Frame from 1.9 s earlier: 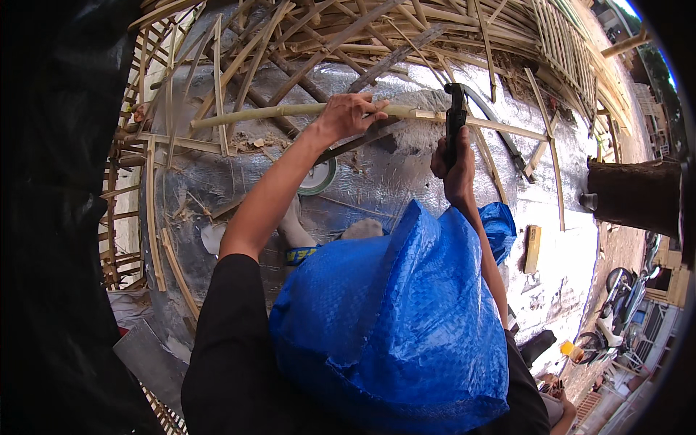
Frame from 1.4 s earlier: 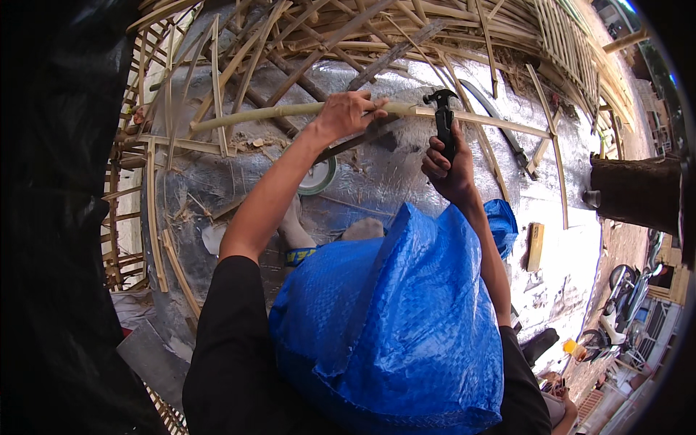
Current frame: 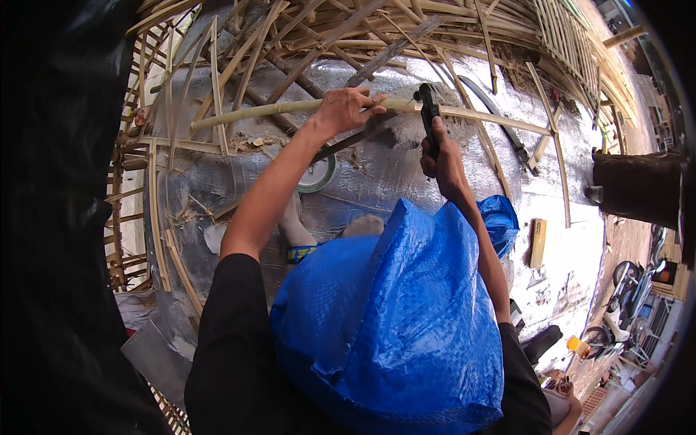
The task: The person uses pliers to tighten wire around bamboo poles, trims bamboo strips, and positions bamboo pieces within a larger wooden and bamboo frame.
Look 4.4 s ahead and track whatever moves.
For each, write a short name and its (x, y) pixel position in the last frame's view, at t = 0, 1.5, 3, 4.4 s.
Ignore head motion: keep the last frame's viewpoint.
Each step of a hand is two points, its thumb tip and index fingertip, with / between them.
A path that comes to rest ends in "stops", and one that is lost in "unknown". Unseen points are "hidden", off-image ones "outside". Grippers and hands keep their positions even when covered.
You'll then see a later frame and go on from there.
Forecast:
black claw hammer: (430, 115) (463, 99) (465, 118) (461, 113)
right hand: (442, 118)/(432, 149) (449, 105)/(447, 127) (448, 127)/(439, 139) (447, 132)/(442, 135)

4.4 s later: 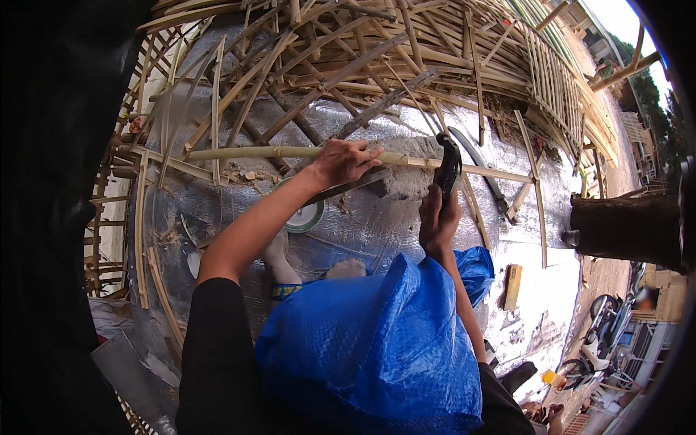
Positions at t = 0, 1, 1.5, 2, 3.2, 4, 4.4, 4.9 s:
black claw hammer: (448, 169) (418, 174) (412, 172) (425, 167) (470, 176) (438, 174) (442, 172) (445, 196)
long pale bamboo strip with crosspiece: (378, 157) (382, 157) (378, 156) (379, 159) (377, 141) (356, 108) (368, 117) (355, 120)
dark bamboo strip: (319, 197) (319, 197) (319, 197) (319, 197) (319, 197) (319, 197) (319, 197) (329, 182)
left hand: (378, 166)/(381, 152) (381, 166)/(383, 152) (381, 165)/(381, 152) (382, 165)/(384, 150) (373, 147)/(374, 136) (353, 109)/(347, 108) (357, 119)/(349, 117) (345, 123)/(337, 122)
right hand: (433, 186)/(428, 188) (415, 183)/(420, 191) (415, 183)/(417, 187) (415, 181)/(416, 188) (449, 173)/(441, 192) (420, 178)/(432, 183) (397, 183)/(405, 165) (398, 158)/(394, 154)

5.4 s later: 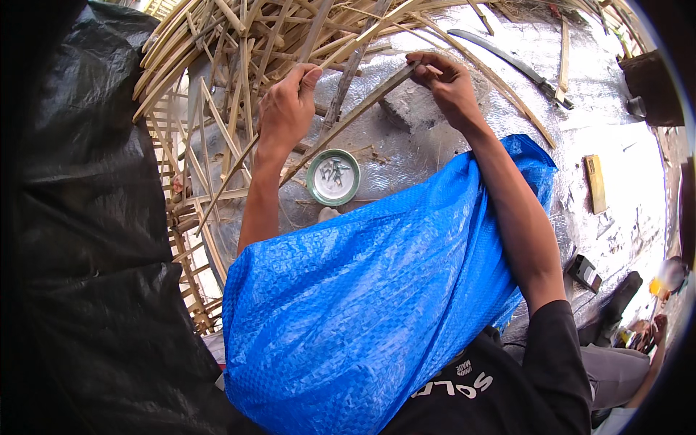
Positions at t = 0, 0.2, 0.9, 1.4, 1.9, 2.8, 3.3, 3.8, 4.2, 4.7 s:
long pale bamboo strip with crosspiece: (324, 65) (323, 60) (329, 61) (370, 92) (373, 97) (359, 88) (289, 70) (345, 88) (383, 83) (378, 86)
dark bamboo strip: (339, 127) (341, 123) (331, 128) (340, 138) (367, 129) (360, 122) (301, 93) (341, 111) (378, 100) (392, 104)
left hand: (315, 71)/(312, 72) (317, 64)/(311, 65) (330, 70)/(318, 65) (370, 97)/(361, 92) (370, 104)/(362, 98) (355, 94)/(344, 91) (289, 80)/(280, 73) (345, 93)/(336, 88) (383, 88)/(376, 80) (376, 89)/(371, 83)
right hand: (413, 68)/(404, 58) (423, 61)/(413, 50) (420, 75)/(408, 60) (418, 93)/(411, 86) (415, 92)/(405, 84) (431, 83)/(416, 71) (432, 71)/(422, 65) (426, 83)/(422, 81) (424, 88)/(425, 83) (430, 85)/(427, 86)

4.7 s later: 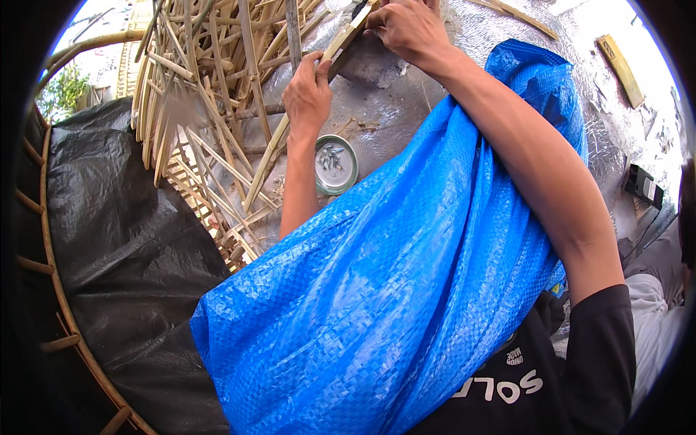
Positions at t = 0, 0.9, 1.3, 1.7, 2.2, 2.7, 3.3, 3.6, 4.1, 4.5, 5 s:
black claw hammer: hidden hidden hidden hidden hidden hidden hidden (400, 4) (378, 4) (362, 5) (366, 7)
long pale bamboo strip with crosspiece: (329, 54) (329, 50) (333, 49) (335, 49) (338, 46) (336, 46) (346, 34) (338, 36) (336, 39) (336, 46) (340, 40)
left hand: (328, 59)/(321, 55) (324, 60)/(317, 56) (330, 59)/(319, 53) (333, 67)/(323, 50) (330, 67)/(328, 41) (317, 74)/(326, 40) (320, 70)/(324, 40) (322, 64)/(323, 41) (314, 68)/(320, 42) (321, 64)/(326, 37) (331, 58)/(331, 35)
right hand: (380, 27)/(378, 29) (379, 19)/(374, 19) (381, 21)/(378, 19) (378, 27)/(376, 26) (376, 26)/(376, 23) (380, 24)/(378, 21) (374, 17)/(373, 5) (396, 18)/(398, 8) outside (369, 19)/(366, 12) (374, 23)/(365, 12)

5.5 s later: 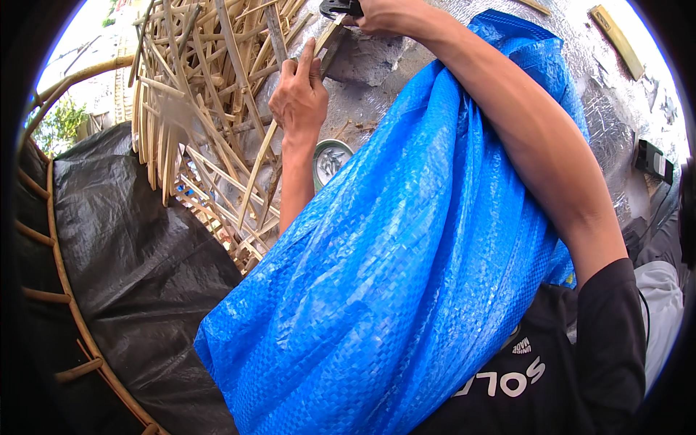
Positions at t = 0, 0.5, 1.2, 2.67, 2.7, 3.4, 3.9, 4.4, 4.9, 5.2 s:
black claw hammer: (346, 8) (343, 6) (349, 8) (358, 9) (358, 8) (360, 6) (361, 7) (356, 8) stops
dark bamboo strip: (324, 65) (323, 69) (320, 62) (326, 55) (326, 55) (328, 56) (330, 49) (331, 49) (329, 52) (324, 52)
left hand: (315, 62)/(312, 39) (315, 61)/(311, 41) (328, 61)/(310, 40) (325, 62)/(318, 33) (324, 61)/(319, 33) (330, 59)/(317, 36) (329, 53)/(317, 47) stops

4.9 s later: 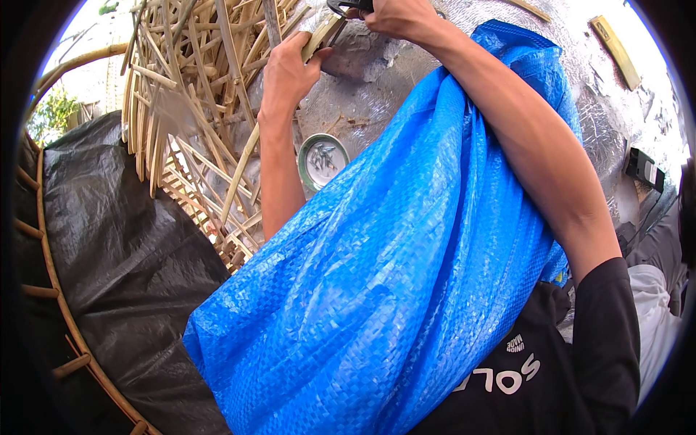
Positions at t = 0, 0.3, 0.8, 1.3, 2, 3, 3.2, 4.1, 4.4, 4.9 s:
black claw hammer: (355, 4) (352, 4) outside outside outside outside outside outside stops
long pale bamboo strip with crosspiece: (318, 39) (313, 40) (325, 31) (335, 32) (332, 42) (326, 42) stops
dark bamboo strip: (326, 43) (322, 43) (325, 48) (297, 129) (304, 140) (290, 127) (294, 128) (288, 132) stops
left hand: (328, 47)/(310, 43) (327, 45)/(310, 44) (338, 43)/(315, 40) (344, 31)/(325, 32) (352, 61)/(316, 46) (328, 50)/(316, 39) (336, 52)/(315, 38) (333, 50)/(323, 38) (329, 49)/(320, 34) (336, 42)/(323, 35)
right hand: (360, 9)/outside (360, 7)/outside (362, 12)/outside (369, 6)/outside (379, 4)/outside stops

